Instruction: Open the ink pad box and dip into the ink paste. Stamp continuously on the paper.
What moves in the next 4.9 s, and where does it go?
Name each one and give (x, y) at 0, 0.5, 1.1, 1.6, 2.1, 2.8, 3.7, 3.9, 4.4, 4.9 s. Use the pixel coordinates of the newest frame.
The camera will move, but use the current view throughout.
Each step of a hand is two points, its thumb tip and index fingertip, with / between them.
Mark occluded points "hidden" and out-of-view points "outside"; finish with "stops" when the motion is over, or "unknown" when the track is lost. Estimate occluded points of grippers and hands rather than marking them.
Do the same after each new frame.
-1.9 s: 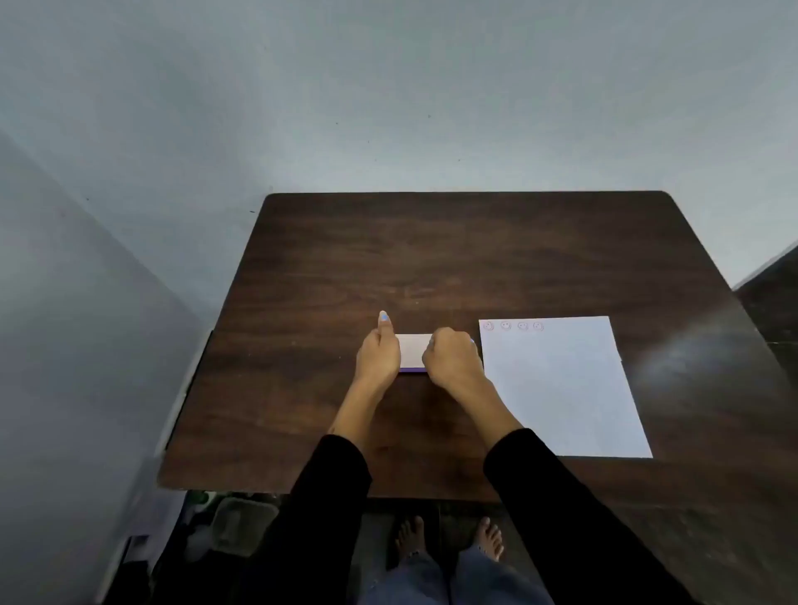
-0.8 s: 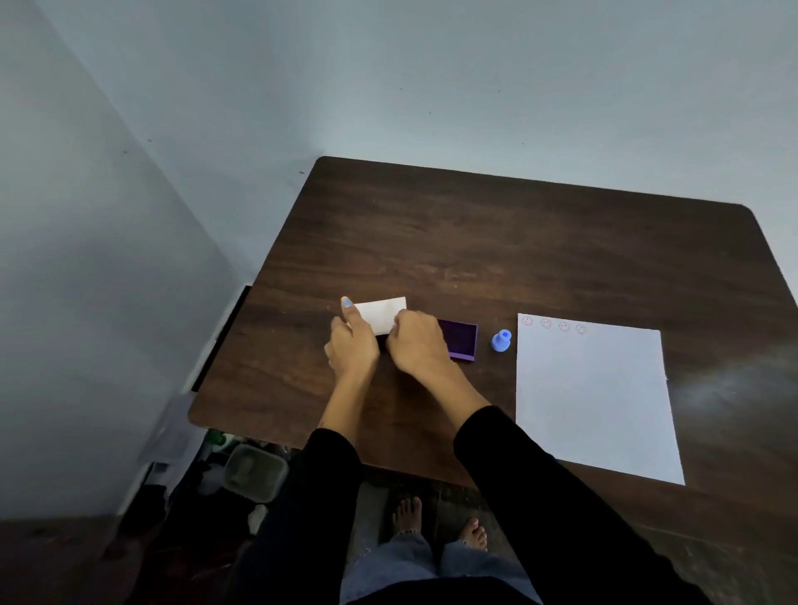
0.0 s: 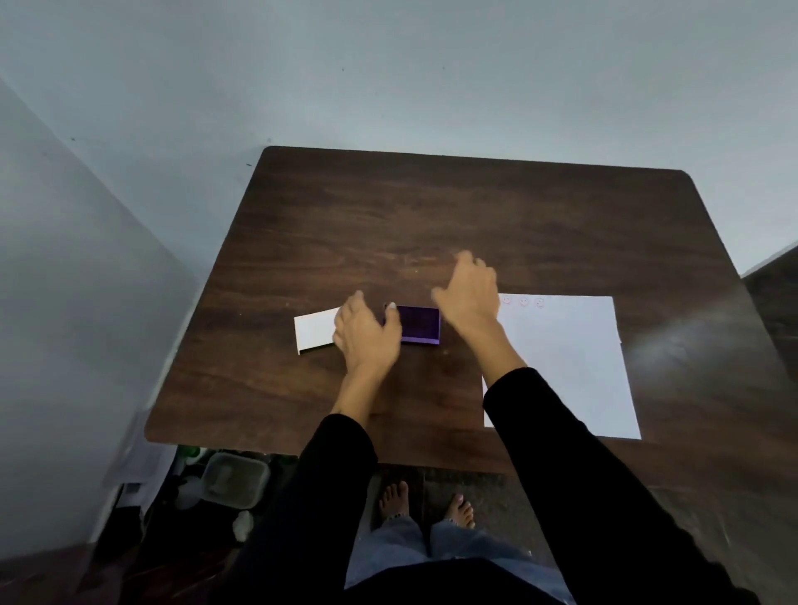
small blue stamp: (461, 318) (460, 318) (465, 303) (465, 303) (491, 281) (488, 277) (421, 306) (413, 316) stops
round blue stamp cap: (459, 325) (458, 326) (462, 314) (464, 312) (474, 332) (477, 342) stops
left hand: (388, 302)/(355, 291) (455, 336)/(438, 307) (464, 317)/(449, 310) (466, 318)/(455, 315) (474, 337)/(467, 323) (433, 345)/(375, 293) (431, 343)/(372, 304) stops
right hand: (440, 289)/(458, 261) (460, 320)/(465, 311) (456, 297)/(467, 304) (471, 299)/(464, 299) (494, 280)/(489, 274) (495, 267)/(478, 274) (418, 307)/(422, 295) (411, 317)/(414, 307) (408, 319)/(416, 316) (408, 319)/(416, 314)

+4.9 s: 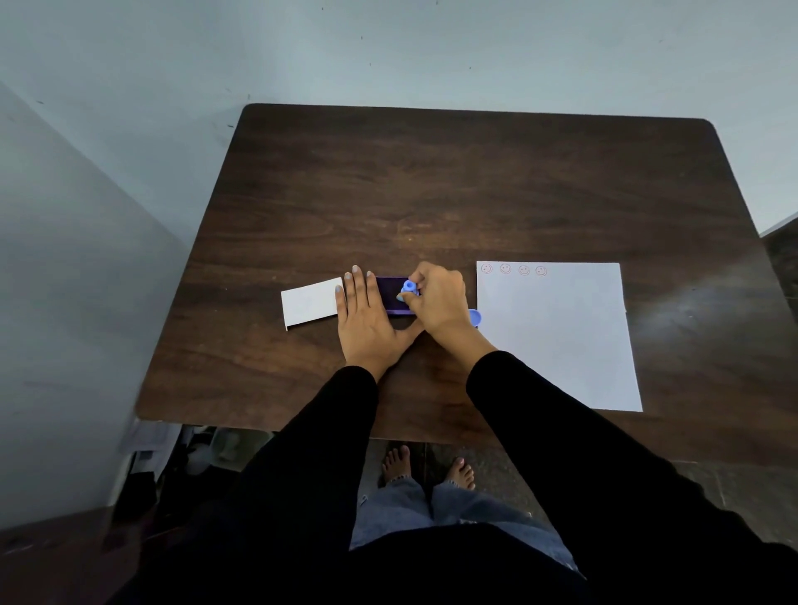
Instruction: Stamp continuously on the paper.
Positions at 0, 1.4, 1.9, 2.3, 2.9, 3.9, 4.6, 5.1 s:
small blue stamp: (408, 289) (581, 265) (580, 267) (580, 264) (565, 268) (562, 270) (561, 271) (649, 236)
left hand: (420, 314)/(366, 275) (515, 296)/(489, 243) (522, 273)/(484, 214) (521, 271)/(485, 216) (517, 261)/(485, 214) stops
right hand: (401, 291)/(410, 286) (588, 259)/(569, 264) (587, 261)/(571, 269) (583, 259)/(587, 258) (560, 269)/(571, 260) (554, 265)/(564, 264) (554, 266)/(563, 265) (642, 226)/(650, 234)

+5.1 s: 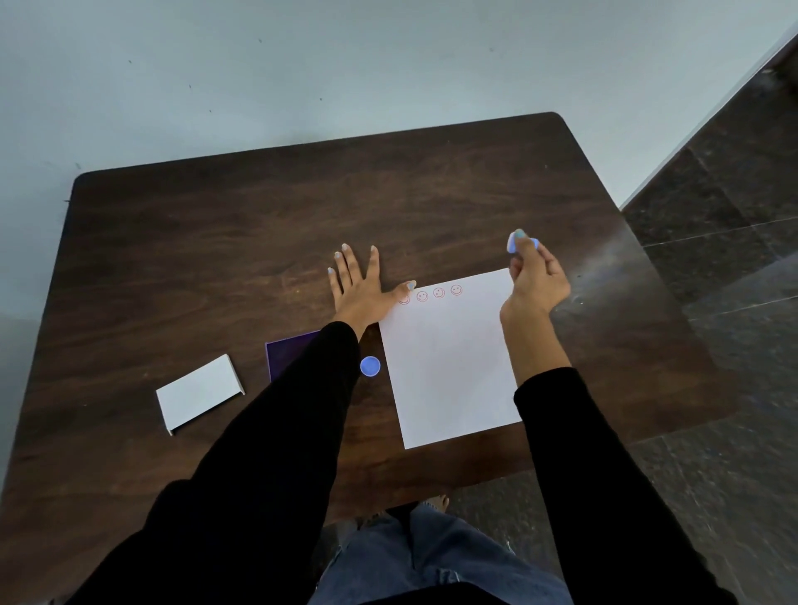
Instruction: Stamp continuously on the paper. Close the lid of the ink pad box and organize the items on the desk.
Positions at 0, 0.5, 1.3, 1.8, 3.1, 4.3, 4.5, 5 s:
white ink pad lid: (199, 393) (199, 393) (199, 393) (199, 393) (199, 393) (194, 392) (200, 388) (263, 352)
small blue stamp: (520, 243) (490, 256) (365, 278) (331, 321) (344, 328) (366, 344) stops
round blue stamp cap: (369, 365) (371, 367) (345, 302) (326, 329) (344, 338) (370, 349) stops
left hand: (412, 282)/(370, 246) (383, 355)/(368, 321) (354, 315)/(342, 297) (338, 342)/(325, 324) (320, 347)/(294, 310) (160, 397)/(138, 394) (155, 412)/(150, 406) (231, 384)/(217, 364)
right hand: (511, 235)/(521, 241) (491, 248)/(483, 253) (361, 272)/(364, 274) (323, 321)/(330, 313) (334, 331)/(341, 317) (240, 391)/(233, 368) (231, 403)/(228, 373) (285, 371)/(291, 339)

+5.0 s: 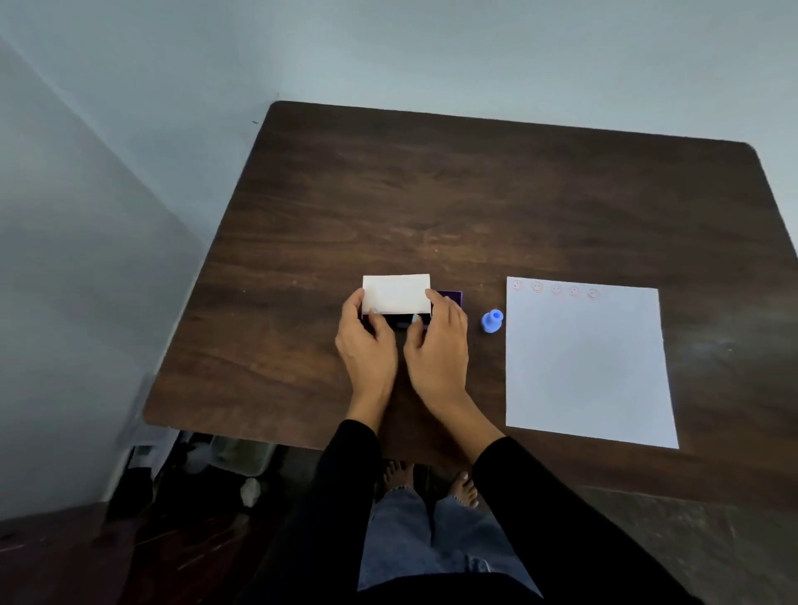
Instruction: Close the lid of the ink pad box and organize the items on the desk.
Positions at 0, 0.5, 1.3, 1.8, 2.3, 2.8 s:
white ink pad lid: (397, 294) (427, 304) (428, 308) stops
left hand: (370, 312)/(361, 291) (399, 319)/(390, 296) (409, 315)/(398, 297) (407, 317)/(399, 299) (417, 312)/(392, 289) (409, 311)/(390, 286)
right hand: (418, 317)/(429, 290) (445, 326)/(458, 304) (442, 335)/(458, 309) (447, 331)/(459, 314) (461, 331)/(468, 303) (482, 322)/(494, 303)

